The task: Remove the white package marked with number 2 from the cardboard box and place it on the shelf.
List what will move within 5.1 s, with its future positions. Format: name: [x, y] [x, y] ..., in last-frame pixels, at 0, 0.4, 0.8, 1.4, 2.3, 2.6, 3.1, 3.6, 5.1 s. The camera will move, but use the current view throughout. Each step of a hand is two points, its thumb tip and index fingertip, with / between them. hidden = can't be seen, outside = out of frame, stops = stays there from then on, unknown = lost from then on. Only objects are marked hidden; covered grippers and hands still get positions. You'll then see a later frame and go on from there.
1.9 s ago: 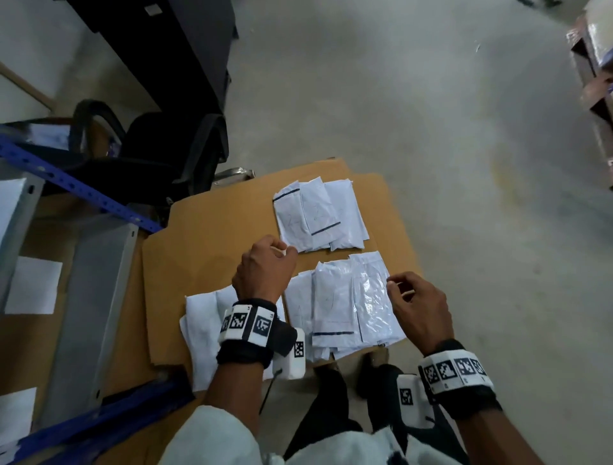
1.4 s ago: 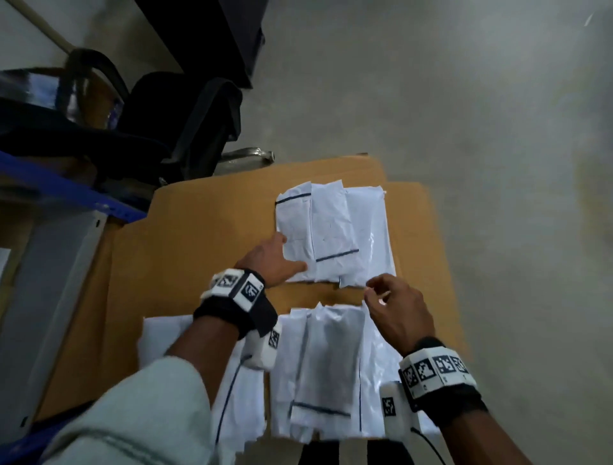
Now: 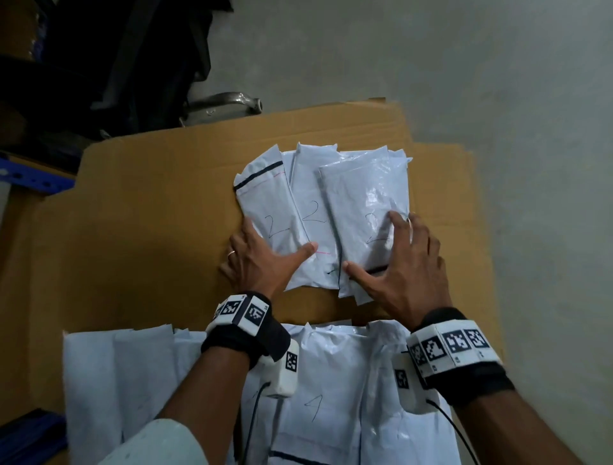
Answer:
white package marked 2 with black top stripe: [274, 219] [287, 225] [290, 225] [288, 230] [270, 214] [247, 220] outside hidden hidden
glossy white package marked 2 with black bottom stripe: [365, 221] [373, 225] [375, 225] [380, 232] [384, 226] [401, 234] outside hidden outside
left hand: [315, 241]/[248, 215] [325, 248]/[261, 201] [319, 253]/[278, 201] [323, 244]/[254, 212] [298, 247]/[248, 198] [280, 267]/[215, 214] unknown
right hand: [347, 263]/[392, 216] [355, 273]/[410, 218] [363, 270]/[411, 220] [358, 281]/[419, 229] [361, 286]/[418, 231] [368, 306]/[441, 247] outside unknown

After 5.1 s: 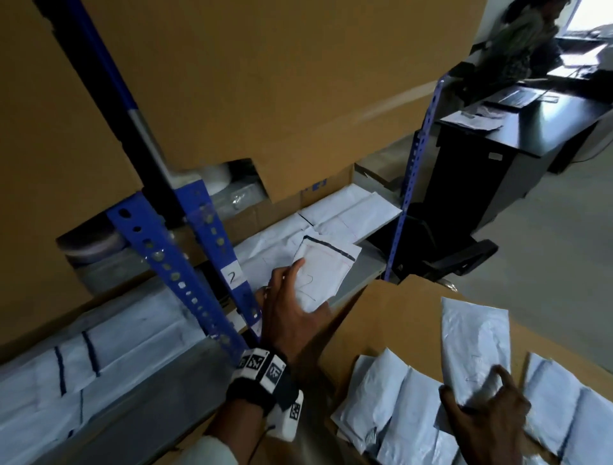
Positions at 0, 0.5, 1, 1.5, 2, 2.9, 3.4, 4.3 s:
white package marked 2 with black top stripe: [319, 272] [309, 261] [302, 253] [296, 247] stops
glossy white package marked 2 with black bottom stripe: [475, 353] [430, 293] [395, 246] [366, 207] [364, 210] [365, 217] stops

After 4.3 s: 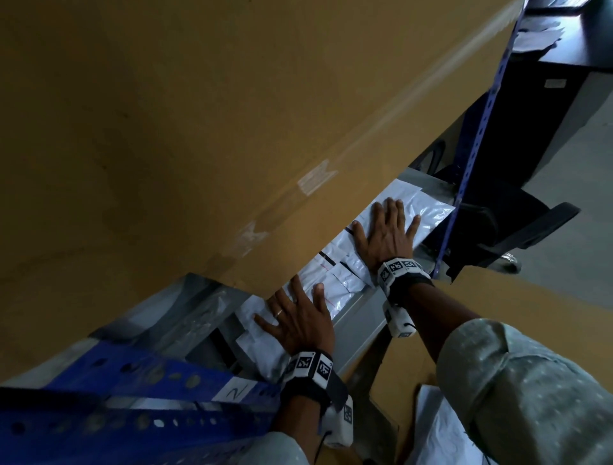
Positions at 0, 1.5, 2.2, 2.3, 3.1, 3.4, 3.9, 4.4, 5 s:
white package marked 2 with black top stripe: [322, 292] [300, 307] stops
glossy white package marked 2 with black bottom stripe: [407, 222] [396, 234] stops
left hand: [320, 286]/[298, 278] [445, 372]/[438, 376] outside outside outside outside outside outside outside
right hand: [356, 220]/[378, 206] [572, 418]/[564, 414] unknown

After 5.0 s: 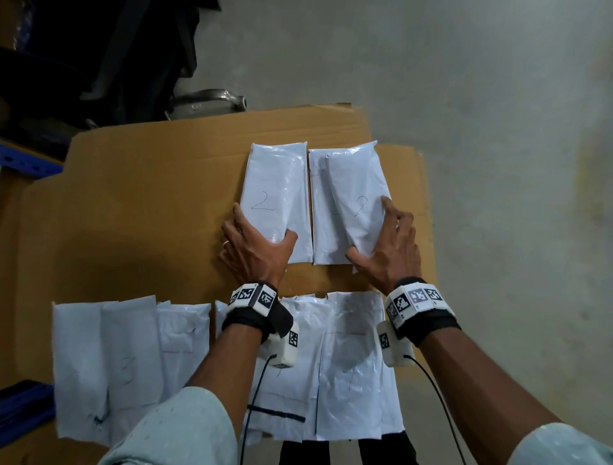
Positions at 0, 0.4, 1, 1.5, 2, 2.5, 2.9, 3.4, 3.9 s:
thick glossy white package marked 2: [272, 197] [243, 194] hidden hidden hidden hidden hidden hidden outside
plain padded white package marked 2: [360, 201] [371, 200] hidden hidden hidden hidden hidden outside outside
left hand: [292, 230]/[236, 206] [271, 251]/[195, 221] unknown
right hand: [350, 250]/[384, 201] [344, 272]/[399, 218] unknown

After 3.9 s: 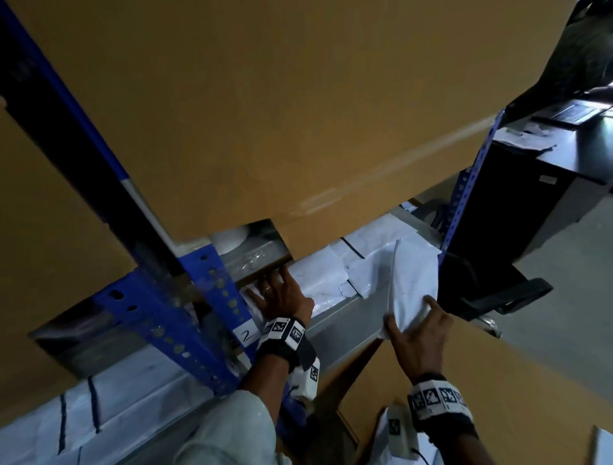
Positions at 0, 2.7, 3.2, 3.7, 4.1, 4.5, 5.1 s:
thick glossy white package marked 2: [311, 280] [327, 288] [326, 286] [294, 280] stops
plain padded white package marked 2: [414, 283] [408, 246] [406, 244] [372, 242] stops
left hand: [302, 301]/[281, 263] [316, 280]/[313, 281] [314, 273]/[311, 274] [327, 275]/[328, 270] [368, 298]/[371, 294] [457, 395]/[457, 393] outside
right hand: [388, 317]/[425, 299] [362, 245]/[380, 229] [357, 239]/[375, 220] [372, 250]/[378, 246] [425, 320]/[425, 323] outside outside

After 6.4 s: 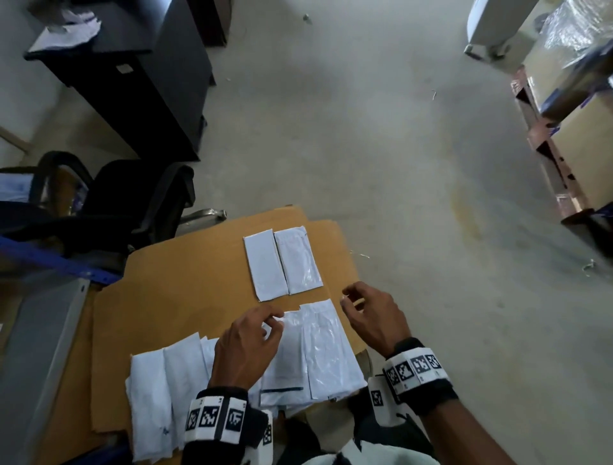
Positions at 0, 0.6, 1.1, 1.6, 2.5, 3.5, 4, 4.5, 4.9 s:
flat white package marked 2: [265, 265] [265, 265] [265, 265] [265, 265] [259, 273] [252, 269] [239, 254] [196, 242] [143, 251]
white package marked 2 with red dotted line: [298, 260] [298, 260] [298, 260] [298, 260] [301, 260] [299, 251] [287, 244] [271, 232] [244, 229]
left hand: [280, 321]/[282, 314] [277, 269]/[279, 266] [261, 281]/[253, 288] [263, 282]/[254, 284] [278, 277]/[242, 270] [270, 277]/[238, 277] [260, 264]/[224, 266] [224, 264]/[168, 262] [182, 285]/[99, 291]
right hand: [342, 297]/[344, 293] [340, 272]/[341, 272] [314, 274]/[320, 276] [309, 268]/[315, 266] [299, 277]/[314, 252] [300, 275]/[315, 240] [284, 273]/[306, 235] [258, 271]/[293, 228] [224, 285]/[271, 224]

